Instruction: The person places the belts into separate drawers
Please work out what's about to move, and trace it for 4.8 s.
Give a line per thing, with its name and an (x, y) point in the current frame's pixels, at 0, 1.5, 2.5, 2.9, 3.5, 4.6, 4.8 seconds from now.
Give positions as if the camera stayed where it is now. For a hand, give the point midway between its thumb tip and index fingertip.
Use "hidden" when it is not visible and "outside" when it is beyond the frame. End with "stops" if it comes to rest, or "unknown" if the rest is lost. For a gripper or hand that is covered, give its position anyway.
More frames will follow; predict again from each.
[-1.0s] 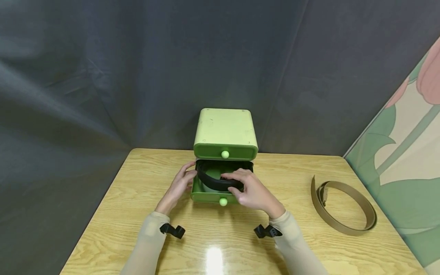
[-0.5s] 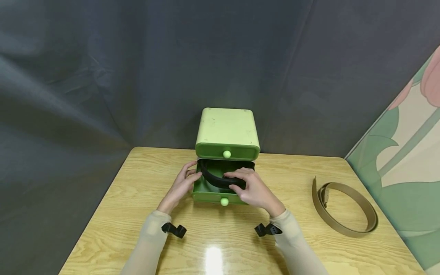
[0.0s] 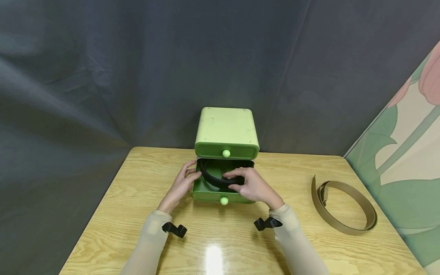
right hand: (231, 182) (231, 183) (245, 171) (245, 181) (227, 200) stops

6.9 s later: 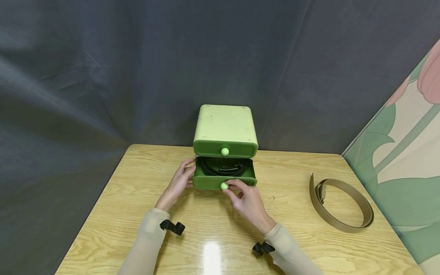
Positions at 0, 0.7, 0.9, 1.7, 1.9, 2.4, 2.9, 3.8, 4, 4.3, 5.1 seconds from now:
green drawer with round knob: (224, 180) (225, 178) (225, 177) (224, 175) (225, 174) (224, 172) (224, 171) (224, 169) (224, 168) stops
right hand: (228, 189) (228, 186) (228, 185) (228, 182) (228, 181) (228, 178) (228, 176) (228, 173) (228, 173) stops

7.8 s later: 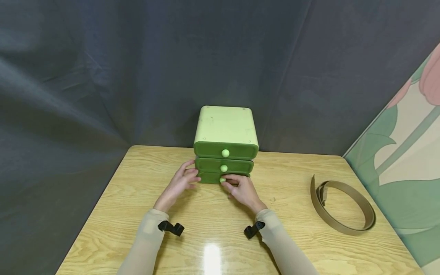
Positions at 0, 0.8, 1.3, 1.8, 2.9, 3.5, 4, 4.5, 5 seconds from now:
right hand: (226, 182) (226, 182) (226, 181) (226, 182) (227, 183) (227, 179) (226, 179) (224, 187) (225, 191)

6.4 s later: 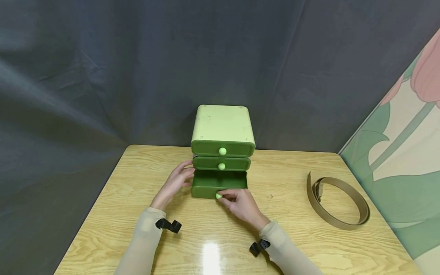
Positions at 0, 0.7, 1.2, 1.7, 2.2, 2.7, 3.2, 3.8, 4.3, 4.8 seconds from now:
right hand: (223, 197) (222, 201) (223, 204) (222, 205) (222, 208) (223, 211) (223, 212) (239, 202) (271, 186) (296, 181)

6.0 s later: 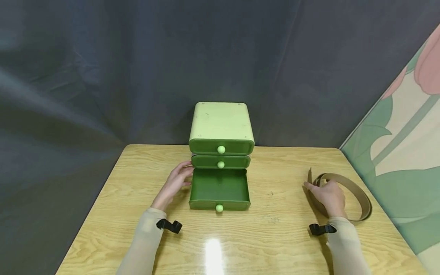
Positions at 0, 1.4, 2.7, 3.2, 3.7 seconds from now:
tan belt: (340, 196) (326, 184) (323, 180) (305, 173) (295, 173)
right hand: (321, 183) (310, 182) (312, 181) (310, 174) (304, 177)

